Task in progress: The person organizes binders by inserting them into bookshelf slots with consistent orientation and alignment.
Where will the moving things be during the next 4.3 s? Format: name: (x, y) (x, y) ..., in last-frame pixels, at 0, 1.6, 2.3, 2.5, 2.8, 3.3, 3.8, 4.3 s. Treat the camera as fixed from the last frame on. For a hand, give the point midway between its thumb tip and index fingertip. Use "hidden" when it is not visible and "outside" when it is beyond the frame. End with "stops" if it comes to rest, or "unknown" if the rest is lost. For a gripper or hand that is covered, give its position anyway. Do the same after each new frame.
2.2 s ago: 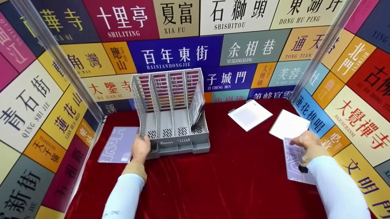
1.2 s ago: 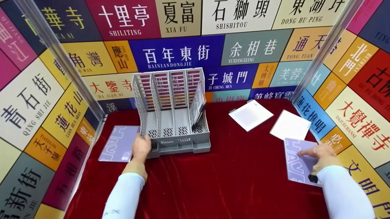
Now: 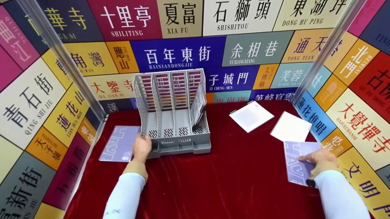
purple spiral notebook: hidden hidden hidden hidden hidden hidden (277, 127) (268, 122)

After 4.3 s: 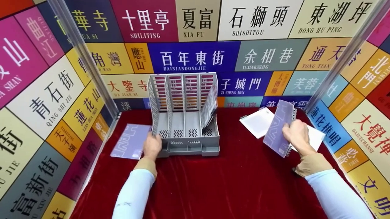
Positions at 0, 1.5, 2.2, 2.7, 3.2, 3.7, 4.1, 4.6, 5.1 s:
purple spiral notebook: (280, 128) (234, 116) (217, 112) (210, 111) (209, 110) (201, 112) (202, 111) (198, 110) (194, 112)
right hand: (290, 125) (243, 114) (227, 112) (217, 111) (215, 112) (208, 115) (206, 116) (204, 115) (199, 114)

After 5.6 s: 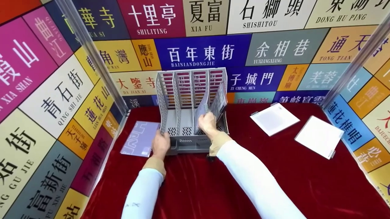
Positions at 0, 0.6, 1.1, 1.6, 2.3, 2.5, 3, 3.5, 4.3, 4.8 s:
right hand: (206, 114) (208, 114) (206, 111) (203, 111) (201, 117) (202, 119) (214, 121) (236, 120) (273, 123) (291, 128)

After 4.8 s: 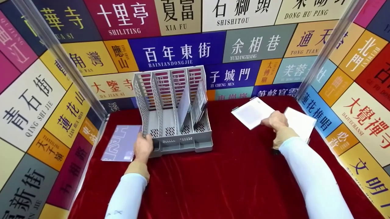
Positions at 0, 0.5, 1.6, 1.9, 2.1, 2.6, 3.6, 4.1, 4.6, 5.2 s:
white spiral notebook: (300, 125) (300, 125) (295, 125) (295, 126) (294, 125) (292, 128) hidden (289, 142) (290, 142) hidden
right hand: (269, 120) (281, 126) (301, 135) (298, 139) (299, 137) (297, 141) unknown

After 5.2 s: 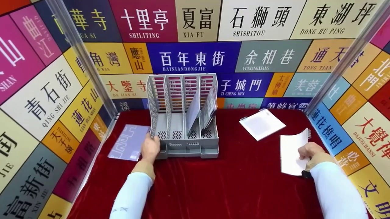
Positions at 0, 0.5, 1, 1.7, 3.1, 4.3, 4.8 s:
white spiral notebook: hidden hidden (288, 142) (265, 130) (216, 120) (197, 110) (194, 110)

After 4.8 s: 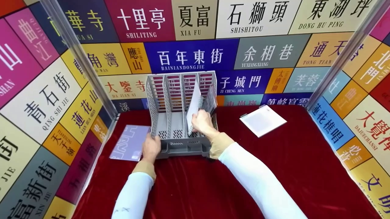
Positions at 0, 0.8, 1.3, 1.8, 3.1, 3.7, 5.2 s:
right hand: (198, 114) (194, 118) (193, 120) (193, 123) (196, 127) (212, 128) (263, 132)

